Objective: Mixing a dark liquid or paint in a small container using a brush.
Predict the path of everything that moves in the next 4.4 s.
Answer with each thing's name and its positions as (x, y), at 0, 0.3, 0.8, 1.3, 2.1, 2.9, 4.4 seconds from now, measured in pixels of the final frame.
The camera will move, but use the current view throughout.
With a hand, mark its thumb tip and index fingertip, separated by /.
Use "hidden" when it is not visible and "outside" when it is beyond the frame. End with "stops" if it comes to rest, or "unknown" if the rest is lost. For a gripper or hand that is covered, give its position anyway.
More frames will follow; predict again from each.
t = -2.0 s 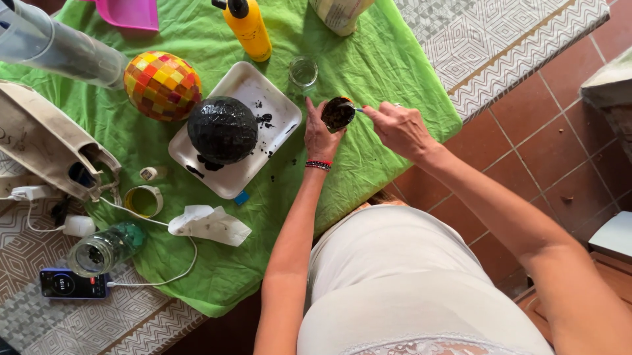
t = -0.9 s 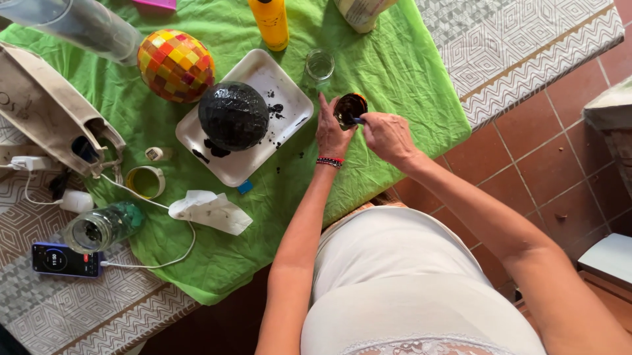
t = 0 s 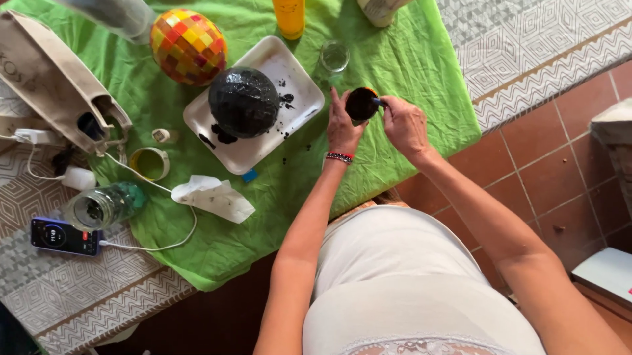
blue-handled spoon: (377, 101) (367, 115) (368, 117) (374, 114) (371, 99) (364, 113) (355, 130)
small blue plastic card: (250, 176) (250, 176) (250, 176) (250, 176) (250, 176) (261, 174) (387, 115)
left hand: (367, 124)/(333, 86) (367, 123)/(333, 84) (366, 124)/(334, 86) (366, 125)/(333, 87) (306, 169)/(302, 157) (270, 177)/(265, 183) (360, 130)/(366, 137)
right hand: (387, 109)/(379, 101) (378, 117)/(373, 113) (379, 127)/(375, 122) (381, 117)/(379, 114) (376, 105)/(370, 96) (366, 127)/(360, 117) (395, 123)/(389, 123)

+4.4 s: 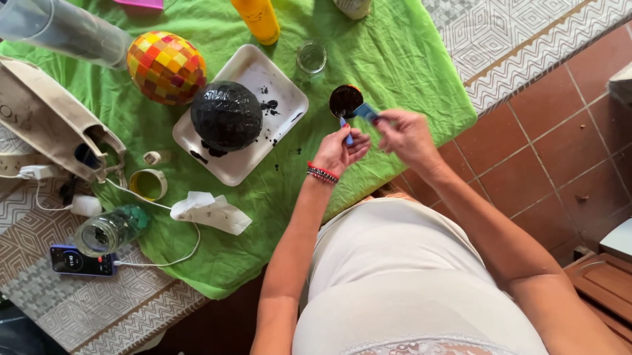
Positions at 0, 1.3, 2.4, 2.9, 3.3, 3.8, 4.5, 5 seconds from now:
small blue plastic card: (366, 113) (348, 117) (345, 115) (349, 108) (354, 106) (342, 118) stops
right hand: (378, 119)/(372, 119) (362, 125)/(358, 126) (360, 120)/(356, 123) (357, 117)/(355, 115) (359, 115)/(357, 112) (352, 124)/(354, 125) (354, 125)/(359, 131) (355, 122)/(351, 119)

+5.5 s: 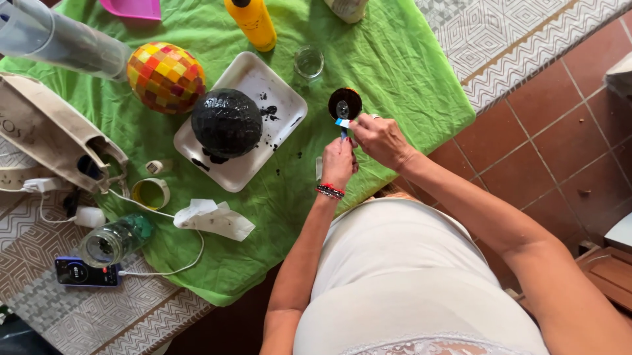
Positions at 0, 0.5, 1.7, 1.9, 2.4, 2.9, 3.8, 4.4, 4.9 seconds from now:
small blue plastic card: (344, 122) (342, 117) (342, 122) (341, 120) (338, 121) (341, 116) (355, 98) (372, 106) (347, 123)
right hand: (353, 130)/(357, 133) (355, 125)/(352, 121) (353, 123)/(356, 129) (351, 123)/(355, 127) (353, 122)/(349, 123) (353, 119)/(354, 121) (361, 105)/(358, 104) (376, 110)/(379, 107) (358, 125)/(357, 128)

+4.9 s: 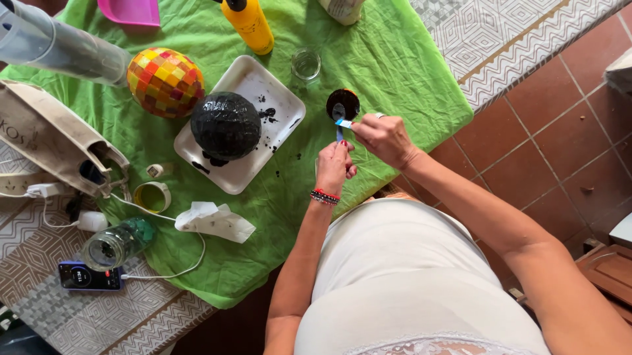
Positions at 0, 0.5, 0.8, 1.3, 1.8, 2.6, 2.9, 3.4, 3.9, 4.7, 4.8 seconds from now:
small blue plastic card: (345, 123) (339, 121) (343, 125) (341, 122) (357, 103) (353, 103) (351, 104) (355, 110) (357, 103) stops
right hand: (356, 125)/(354, 128) (356, 129)/(352, 131) (360, 133)/(356, 132) (359, 128)/(352, 128) (365, 104)/(361, 102) (360, 105)/(356, 100) (359, 106)/(351, 100) (360, 113)/(355, 109) (362, 107)/(357, 103) stops

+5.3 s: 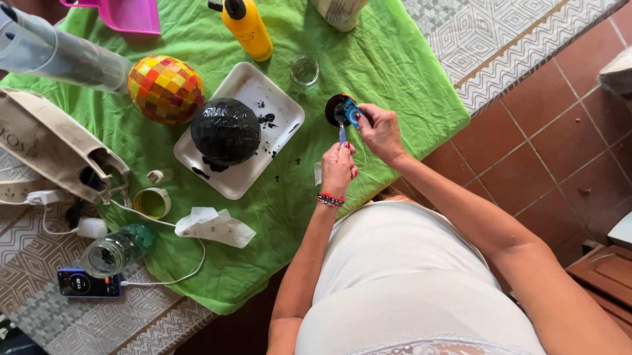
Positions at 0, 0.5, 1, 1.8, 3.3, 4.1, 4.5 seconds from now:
left hand: (346, 144)/(355, 151) (345, 145)/(355, 151) (346, 144)/(355, 150) (347, 144)/(356, 151) (340, 142)/(345, 145) (333, 142)/(332, 138) (330, 141)/(330, 138)
right hand: (358, 116)/(351, 113) (362, 106)/(357, 103) (361, 115)/(355, 111) (361, 102)/(356, 99) (364, 111)/(361, 108) (354, 112)/(354, 110) (357, 127)/(354, 126)

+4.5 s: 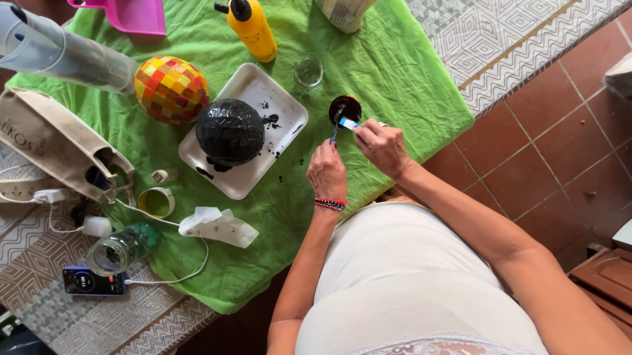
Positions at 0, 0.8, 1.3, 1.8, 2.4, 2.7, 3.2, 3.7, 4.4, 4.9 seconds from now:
blue-handled spoon: (335, 132) (333, 135) (335, 136) (336, 136) (329, 134) (331, 135) (332, 133) (332, 134) (330, 137) (309, 149)
small blue plastic card: (349, 123) (340, 127) (343, 117) (341, 127) (359, 99) (364, 104) (384, 107) (371, 119) (383, 110) (327, 104)
left hand: (331, 145)/(331, 142) (332, 146)/(328, 140) (332, 149)/(328, 142) (334, 147)/(329, 141) (329, 149)/(326, 143) (331, 147)/(328, 142) (332, 147)/(329, 142) (332, 148)/(329, 144) (325, 150)/(338, 153) (318, 160)/(323, 153)
right hand: (358, 130)/(356, 129) (351, 133)/(347, 136) (356, 117)/(351, 120) (352, 132)/(348, 136) (366, 104)/(364, 99) (371, 107)/(372, 101) (389, 112)/(390, 107) (378, 121)/(378, 115) (392, 112)/(392, 107) (339, 111)/(339, 104)

